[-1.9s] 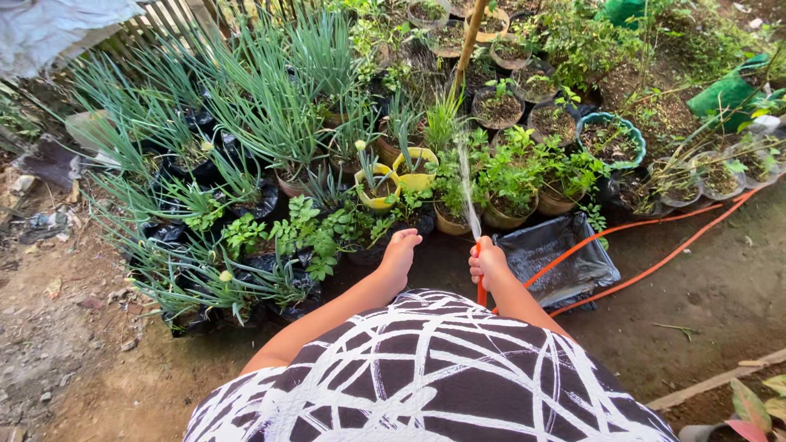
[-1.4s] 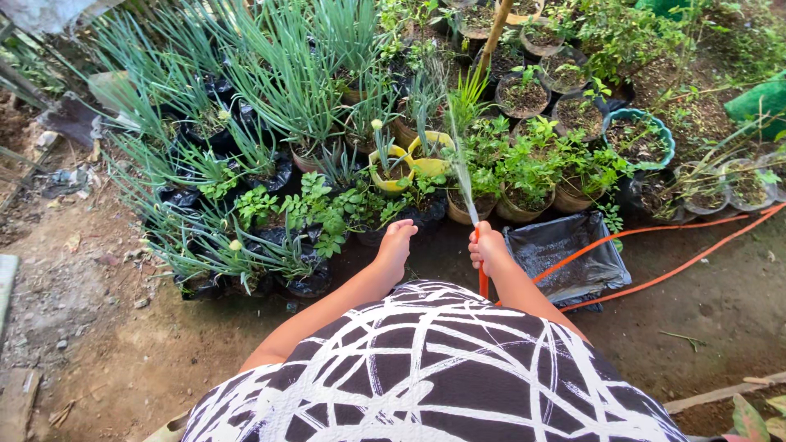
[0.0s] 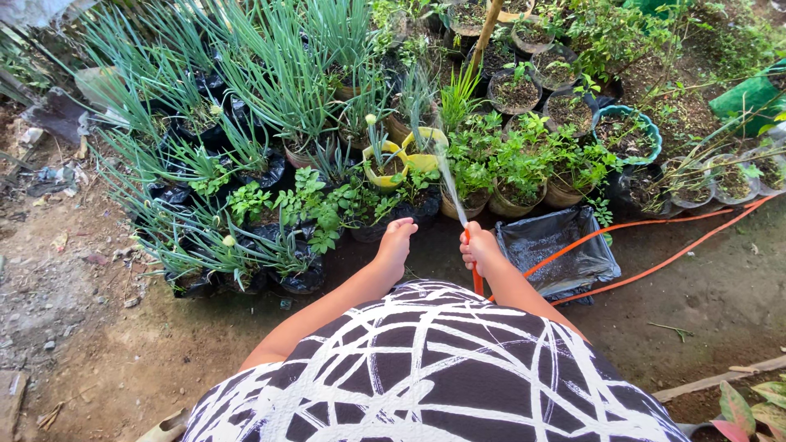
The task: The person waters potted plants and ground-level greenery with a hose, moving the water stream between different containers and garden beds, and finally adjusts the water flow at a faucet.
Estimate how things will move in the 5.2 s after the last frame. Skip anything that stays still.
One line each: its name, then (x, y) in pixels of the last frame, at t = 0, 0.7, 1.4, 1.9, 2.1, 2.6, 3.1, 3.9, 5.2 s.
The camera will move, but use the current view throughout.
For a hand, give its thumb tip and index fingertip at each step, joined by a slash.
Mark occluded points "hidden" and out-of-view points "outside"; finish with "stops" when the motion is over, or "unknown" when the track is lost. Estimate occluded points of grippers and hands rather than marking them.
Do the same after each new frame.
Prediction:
orange garden hose: (478, 277) (451, 275) (466, 276) (465, 273) (467, 273) (455, 267) (450, 263) (425, 289) (467, 284)
left hand: (414, 226)/(413, 221) (394, 228)/(393, 221) (314, 228)/(315, 220) (286, 237)/(288, 231) (290, 239)/(293, 234) (301, 244)/(302, 238) (294, 251)/(294, 245) (324, 242)/(324, 237) (329, 244)/(329, 239)
right hand: (467, 225)/(467, 241) (428, 207)/(431, 224) (345, 220)/(351, 235) (343, 218)/(347, 231) (356, 215)/(358, 228) (325, 232)/(336, 246) (318, 247)/(333, 257) (403, 238)/(405, 250) (413, 250)/(413, 262)

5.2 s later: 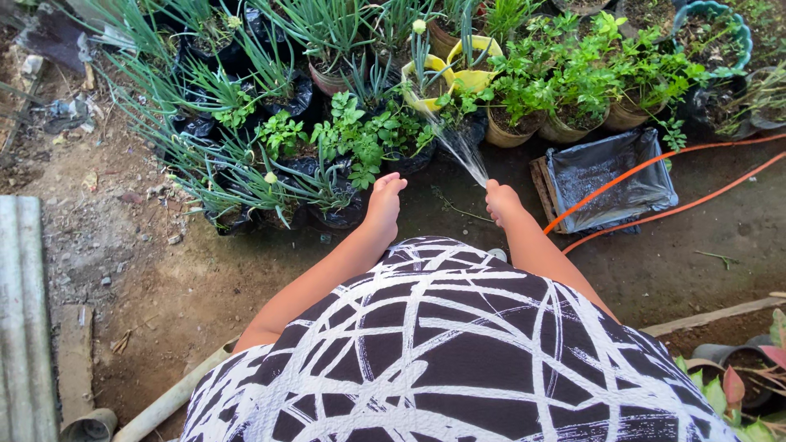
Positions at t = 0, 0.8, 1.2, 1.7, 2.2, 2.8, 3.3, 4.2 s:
orange garden hose: (555, 222) (561, 235) (567, 244) (620, 234) (653, 258) outside outside outside
left hand: (403, 181)/(399, 175) (439, 192)/(437, 186) (455, 196)/(451, 190) (536, 214)/(533, 210) (617, 199)/(609, 195) (700, 211)/(692, 206) outside outside
right hand: (490, 185)/(490, 199) (520, 206)/(515, 222) (532, 213)/(525, 229) (601, 248)/(590, 260) (694, 230)/(683, 242) outside outside outside

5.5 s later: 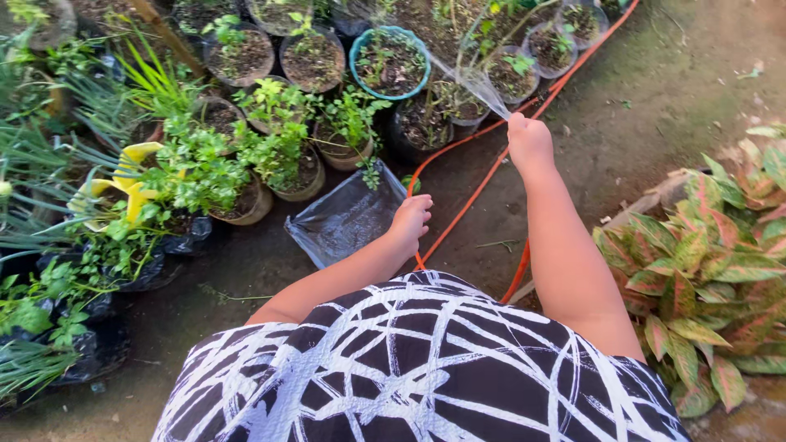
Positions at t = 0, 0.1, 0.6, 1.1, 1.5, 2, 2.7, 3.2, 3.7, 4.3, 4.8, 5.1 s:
orange garden hose: (427, 161) (430, 157) (501, 148) (577, 136) (639, 99) (689, 65) outside outside outside outside outside outside
left hand: (428, 203)/(429, 198) (418, 194)/(418, 189) (492, 163)/(489, 159) (567, 146)/(562, 143) (575, 116)/(566, 112) (588, 22)/(582, 18) outside outside outside outside/(640, 5) outside/(662, 1) (686, 2)/(663, 12)
right hand: (517, 115)/(513, 141) (502, 110)/(500, 134) (577, 86)/(580, 110) (653, 69)/(647, 86) (681, 19)/(675, 46) outside/(629, 5) outside outside outside outside outside outside

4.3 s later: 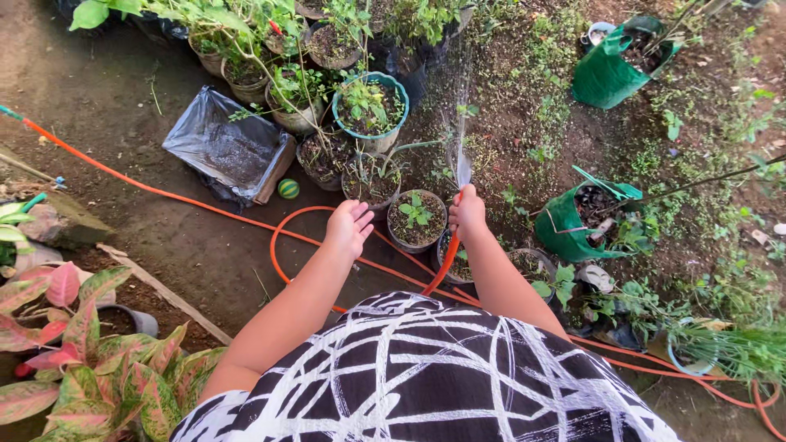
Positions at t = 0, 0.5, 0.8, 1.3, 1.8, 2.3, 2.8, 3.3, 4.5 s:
orange garden hose: (450, 258) (454, 263) (437, 259) (396, 242) (399, 259) (349, 235) (325, 226) (303, 213) (267, 201)
left hand: (353, 202)/(359, 200) (377, 230)/(384, 228) (353, 229)/(350, 220) (301, 236)/(296, 228) (262, 215)/(261, 210) (229, 209)/(231, 203) (220, 210)/(223, 204) (216, 212)/(217, 206) (186, 218)/(189, 213)
right hand: (463, 187)/(458, 202) (469, 192)/(463, 207) (448, 185)/(444, 202) (370, 161)/(371, 175) (364, 172)/(374, 187) (316, 169)/(318, 185) (287, 150)/(291, 172) (267, 139)/(271, 159) (231, 121)/(233, 138)

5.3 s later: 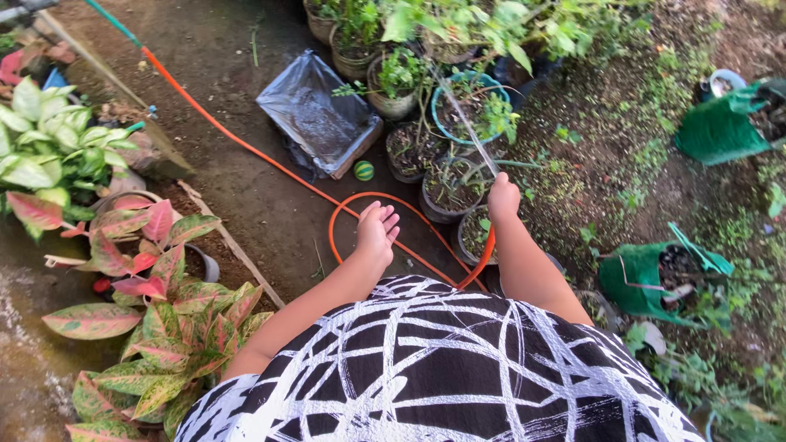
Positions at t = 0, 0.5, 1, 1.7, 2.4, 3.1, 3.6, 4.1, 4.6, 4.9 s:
orange garden hose: (486, 253) (514, 316) (539, 351) (538, 329) (553, 364) (622, 374) (600, 317) (613, 299) (693, 370) (701, 392)
left hand: (382, 210)/(379, 201) (438, 226)/(434, 218) (497, 250)/(490, 240) (479, 272)/(469, 263) (515, 273)/(500, 262) (624, 305)/(655, 266) (566, 291)/(568, 233) (560, 279)/(571, 224) (635, 311)/(672, 264) (640, 319)/(682, 275)
right hand: (503, 176)/(492, 191) (553, 228)/(543, 241) (592, 278)/(577, 288) (557, 257)/(551, 269) (580, 285)/(573, 299) (671, 312)/(658, 325) (627, 239)/(617, 255) (636, 214)/(630, 233) (762, 316)/(745, 333) (779, 340)/(760, 356)

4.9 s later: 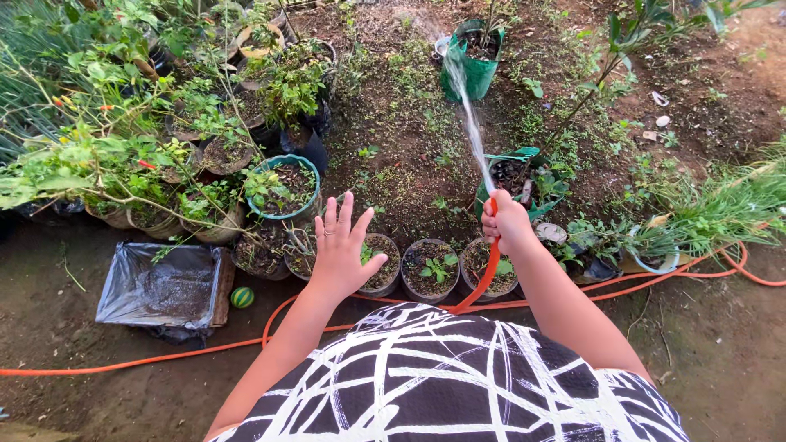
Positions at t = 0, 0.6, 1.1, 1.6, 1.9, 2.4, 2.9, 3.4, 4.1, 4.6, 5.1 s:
orange garden hose: (491, 266) (401, 271) (359, 285) (387, 264) (416, 263) (444, 269) (402, 266) (331, 293) (414, 282) (446, 252) (407, 240)
left hand: (384, 258)/(370, 210) (320, 282)/(282, 249) (292, 321)/(243, 297) (319, 297)/(278, 265) (347, 275)/(317, 239) (419, 257)/(404, 219) (411, 225)/(408, 219) (323, 238)/(318, 236) (442, 239)/(436, 233) (462, 250)/(462, 250) (419, 237)/(419, 236)
right hand: (493, 193)/(493, 212) (368, 195)/(375, 214) (309, 220)/(320, 235) (359, 187)/(364, 204) (400, 182)/(403, 202) (452, 181)/(451, 201) (391, 157)/(391, 176) (285, 186)/(291, 203) (442, 179)/(436, 195) (470, 199)/(460, 214) (413, 186)/(409, 204)

